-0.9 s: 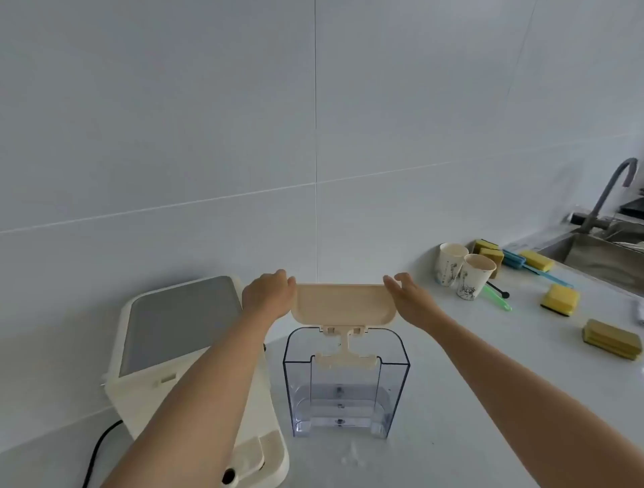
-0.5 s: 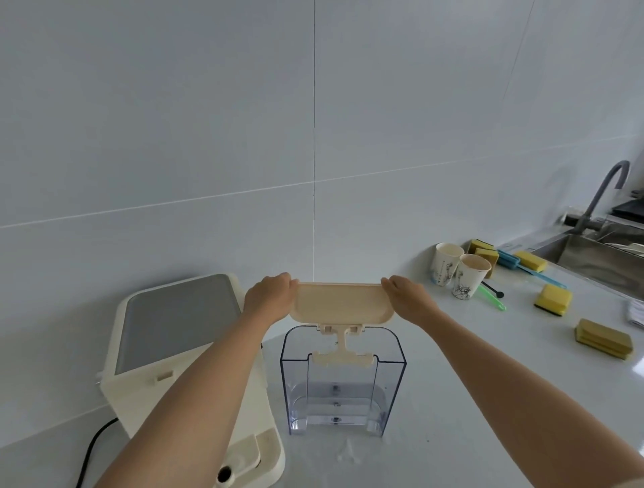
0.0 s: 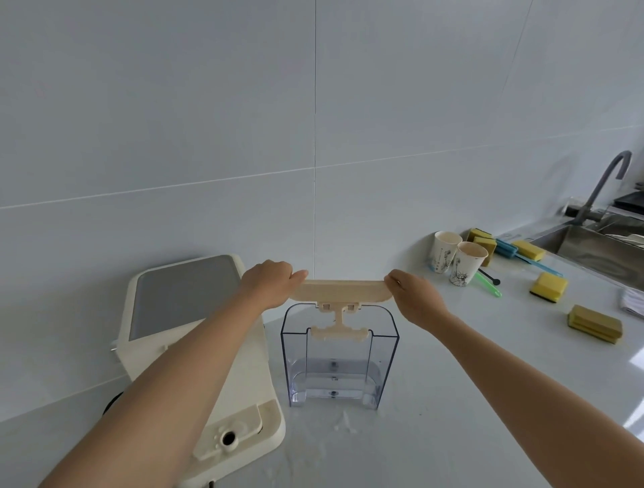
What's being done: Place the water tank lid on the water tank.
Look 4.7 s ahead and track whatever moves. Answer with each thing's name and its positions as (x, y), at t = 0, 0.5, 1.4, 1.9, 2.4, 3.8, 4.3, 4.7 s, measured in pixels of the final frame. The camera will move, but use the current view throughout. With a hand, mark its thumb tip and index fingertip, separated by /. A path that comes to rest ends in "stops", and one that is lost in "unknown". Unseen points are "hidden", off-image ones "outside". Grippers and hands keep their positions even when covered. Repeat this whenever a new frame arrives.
cream water tank lid: (340, 292) (339, 314) (338, 318) (333, 318) (334, 329) (339, 335) (339, 340) (333, 345)
clear plastic water tank: (338, 360) (338, 360) (338, 360) (339, 368) (338, 381) (338, 412) (330, 406) (334, 402)
left hand: (301, 267)/(277, 285) (289, 305)/(283, 319) (303, 315)/(274, 331) (316, 319)/(294, 336) (305, 310)/(297, 317) (369, 365)/(312, 324) (345, 384)/(322, 346) (311, 384)/(307, 324)
right hand: (390, 276)/(397, 295) (380, 314)/(379, 306) (360, 302)/(379, 276) (358, 311)/(365, 312) (347, 337)/(370, 332) (300, 314)/(297, 298) (323, 314)/(328, 301) (347, 326)/(360, 315)

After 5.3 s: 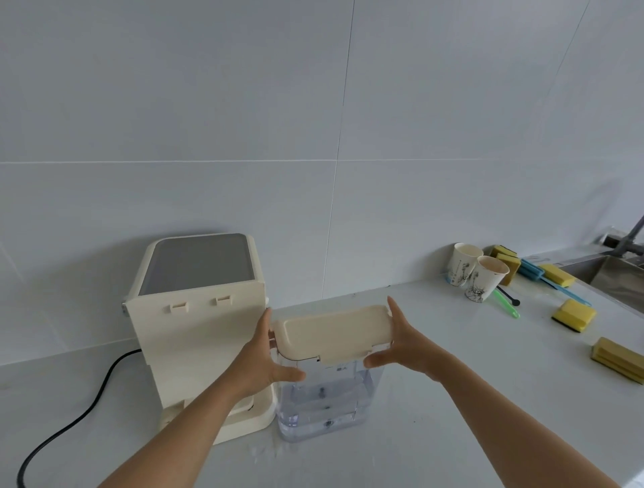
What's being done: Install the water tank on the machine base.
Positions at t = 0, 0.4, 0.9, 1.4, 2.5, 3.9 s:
cream water tank lid: (333, 333) (335, 331) (341, 314) (297, 243) (173, 244) (197, 294)
clear plastic water tank: (327, 392) (327, 392) (329, 378) (283, 323) (169, 328) (198, 368)
left hand: (310, 378)/(275, 307) (309, 380)/(291, 329) (309, 362)/(295, 310) (260, 302)/(249, 249) (120, 301)/(121, 251) (148, 352)/(151, 300)
right hand: (361, 366)/(385, 299) (364, 368)/(361, 323) (369, 355)/(370, 308) (331, 283)/(334, 240) (211, 274)/(221, 231) (222, 322)/(241, 280)

